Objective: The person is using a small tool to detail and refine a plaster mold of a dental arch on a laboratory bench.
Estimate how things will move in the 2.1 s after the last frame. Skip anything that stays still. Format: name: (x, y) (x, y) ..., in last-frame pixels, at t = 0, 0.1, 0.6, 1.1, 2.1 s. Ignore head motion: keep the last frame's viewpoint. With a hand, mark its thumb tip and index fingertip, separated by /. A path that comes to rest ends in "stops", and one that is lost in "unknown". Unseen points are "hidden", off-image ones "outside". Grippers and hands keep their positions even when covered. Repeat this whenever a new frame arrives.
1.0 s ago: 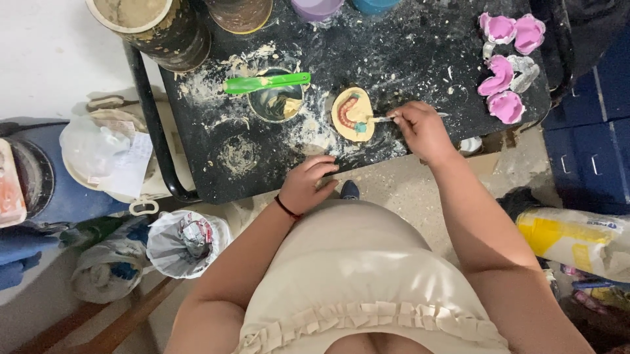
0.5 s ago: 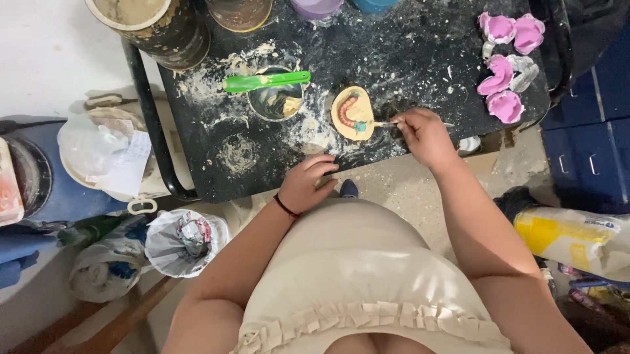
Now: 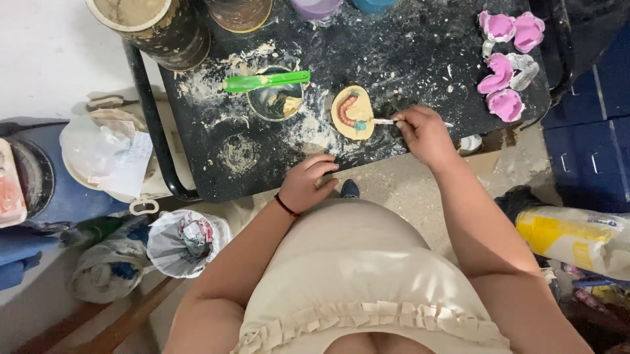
small metal sculpting tool: (389, 122) (389, 119) (386, 141) (396, 139) (389, 145)
left hand: (335, 175)/(338, 166) (335, 175)/(338, 165) (347, 145)/(346, 88) (363, 145)/(360, 80) (334, 175)/(337, 169)
right hand: (398, 122)/(396, 118) (397, 121)/(395, 117) (390, 151)/(391, 144) (396, 147)/(399, 138) (397, 153)/(394, 147)

